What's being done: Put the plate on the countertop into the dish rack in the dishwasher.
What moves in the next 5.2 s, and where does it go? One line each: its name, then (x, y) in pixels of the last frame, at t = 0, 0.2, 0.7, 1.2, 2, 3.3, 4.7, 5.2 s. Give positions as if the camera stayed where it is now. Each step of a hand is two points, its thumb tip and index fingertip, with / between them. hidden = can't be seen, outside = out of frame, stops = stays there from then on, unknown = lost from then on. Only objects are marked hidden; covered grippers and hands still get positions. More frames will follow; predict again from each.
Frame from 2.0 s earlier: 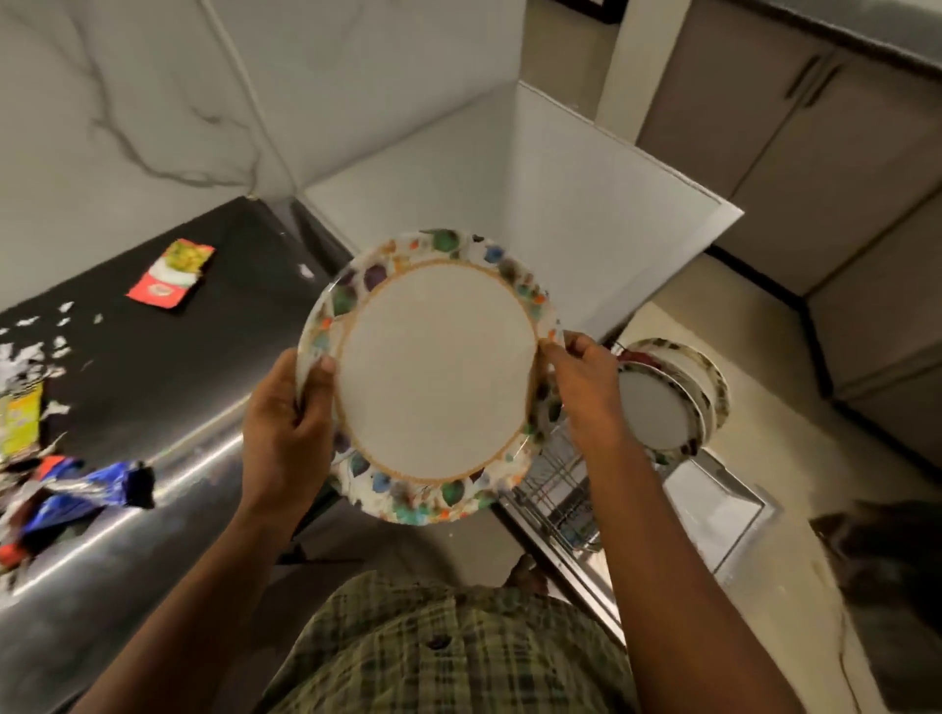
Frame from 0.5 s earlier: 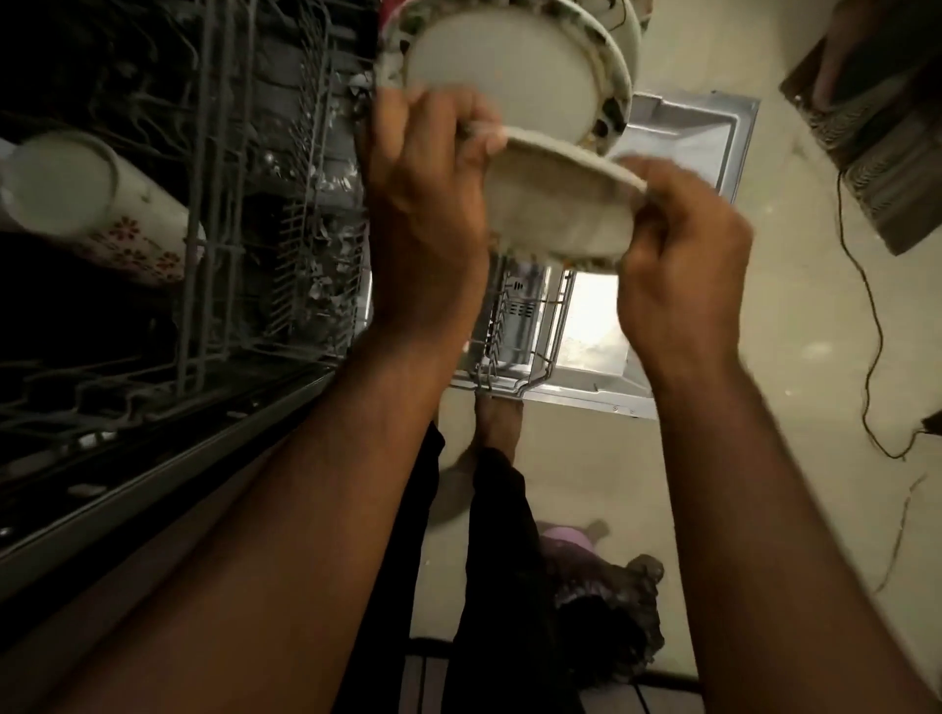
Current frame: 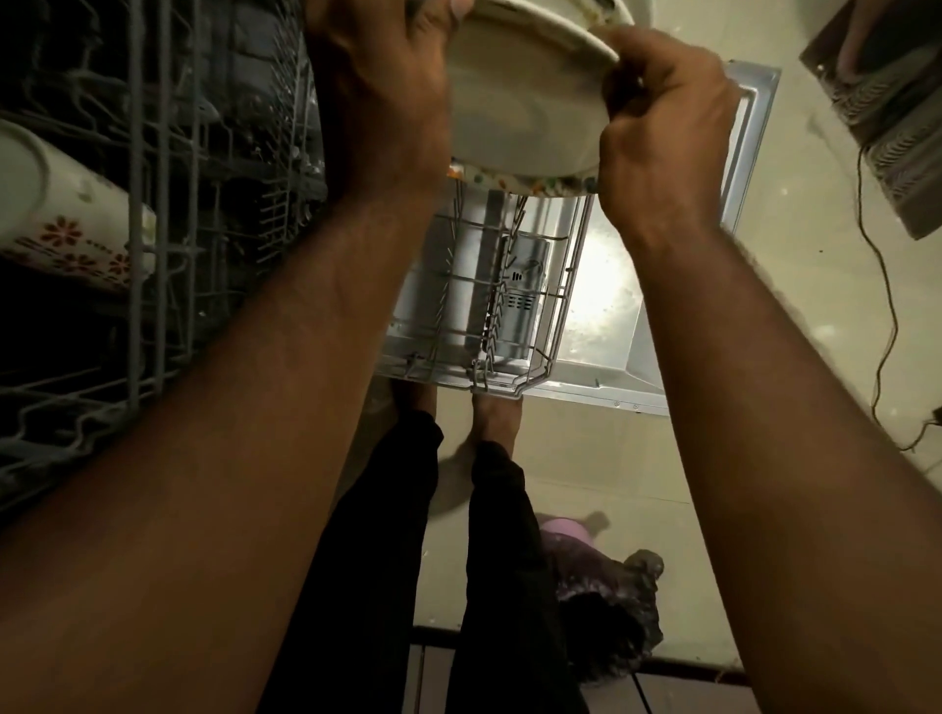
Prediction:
white plate with multicoloured patterned rim: (509, 162) (500, 152) (482, 130) (477, 87) stops

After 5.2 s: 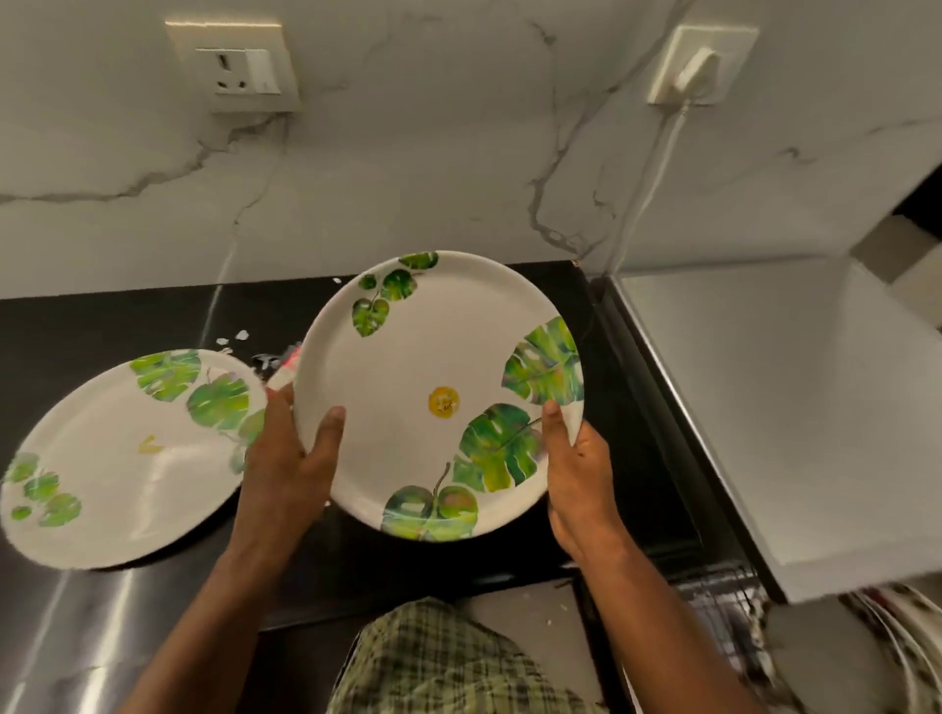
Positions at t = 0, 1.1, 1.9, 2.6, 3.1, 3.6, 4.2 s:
white leaf-print plate with round yellow spot: (440, 396) outside outside (881, 699) (892, 689) (826, 666) (831, 649)
left hand: (339, 409)/(307, 381) outside (870, 694)/(891, 707) (899, 662)/(903, 664) (899, 643)/(902, 643) (829, 641)/(855, 633) outside/(859, 688)
right hand: (549, 408)/(531, 407) outside outside outside outside outside outside

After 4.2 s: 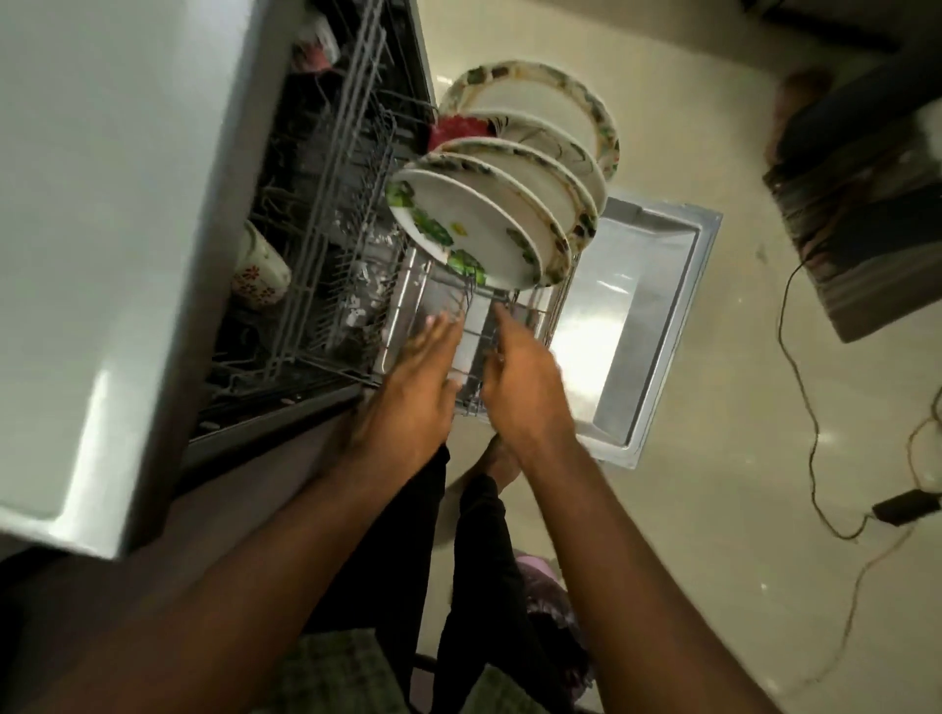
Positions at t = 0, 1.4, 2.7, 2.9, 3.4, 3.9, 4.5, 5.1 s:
white leaf-print plate with faint yellow mark: hidden outside hidden hidden hidden hidden hidden (447, 453)
left hand: (454, 378)/(455, 316) outside unknown
right hand: (493, 355)/(494, 308) outside outside outside unknown

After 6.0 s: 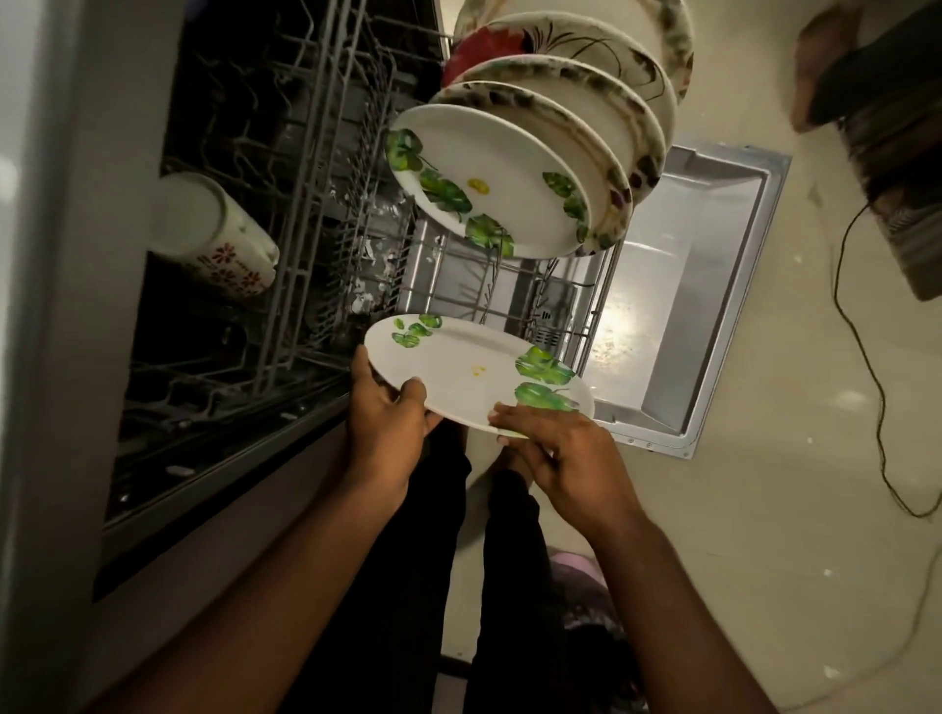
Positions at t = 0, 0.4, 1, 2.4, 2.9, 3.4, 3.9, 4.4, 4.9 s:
white leaf-print plate with faint yellow mark: (478, 374) (487, 377) (476, 407) (477, 404) (462, 432) (467, 410) (453, 385) (432, 380) (432, 380)
left hand: (416, 387)/(368, 343) (439, 395)/(381, 355) (424, 439)/(381, 390) (425, 424)/(378, 379) (426, 458)/(371, 406) (447, 410)/(389, 377) (435, 374)/(386, 350) (440, 476)/(379, 430) outside/(370, 586)
right hand: (518, 433)/(493, 414) (532, 439)/(513, 418) (538, 474)/(505, 451) (527, 474)/(499, 438) (539, 495)/(499, 467) (541, 457)/(518, 432) (509, 426)/(491, 405) (549, 475)/(546, 418) (453, 662)/(413, 587)

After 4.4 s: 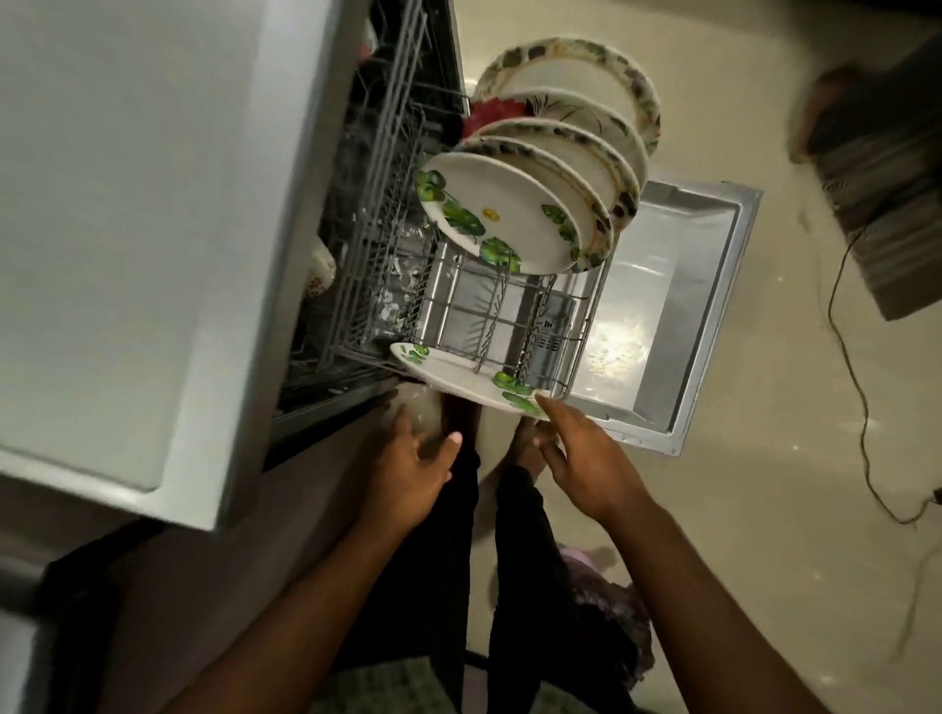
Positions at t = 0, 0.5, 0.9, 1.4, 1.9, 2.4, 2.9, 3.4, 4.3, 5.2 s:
small green plate: hidden hidden hidden outside outside outside outside outside outside (588, 467)
left hand: (456, 435)/(410, 403) (450, 549)/(413, 468) (242, 679)/(185, 558) outside outside outside outside outside outside (538, 388)/(543, 374)
right hand: (540, 440)/(539, 397) (464, 517)/(438, 476) (245, 635)/(242, 612) outside outside outside outside outside outside (623, 414)/(596, 390)

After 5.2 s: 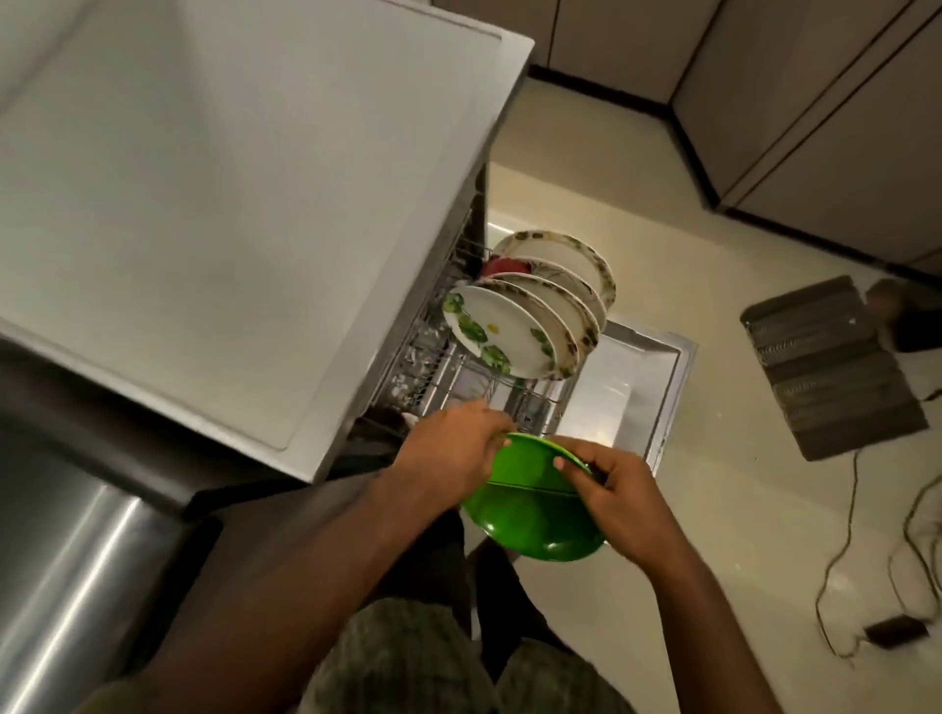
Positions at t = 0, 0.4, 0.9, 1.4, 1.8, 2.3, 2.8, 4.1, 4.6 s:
small green plate: (536, 498) (529, 423) (511, 383) (498, 394) (500, 405) stops
lower wire dishwasher rack: (493, 383) (493, 383) (493, 383) (493, 383) (493, 383) (493, 383) (490, 381) (431, 361) hidden
left hand: (508, 436)/(512, 429) (509, 400)/(520, 392) (498, 377)/(505, 363) (490, 404)/(494, 381) (492, 415)/(496, 394) (508, 431)/(512, 416) (513, 439)/(519, 427) (469, 407)/(466, 399) (444, 414)/(452, 396)
right hand: (558, 458)/(541, 437) (557, 438)/(551, 411) (536, 401)/(534, 380) (530, 419)/(523, 404) (528, 442)/(526, 430) (550, 467)/(555, 460) (533, 456)/(529, 452) (456, 412)/(480, 408) unknown

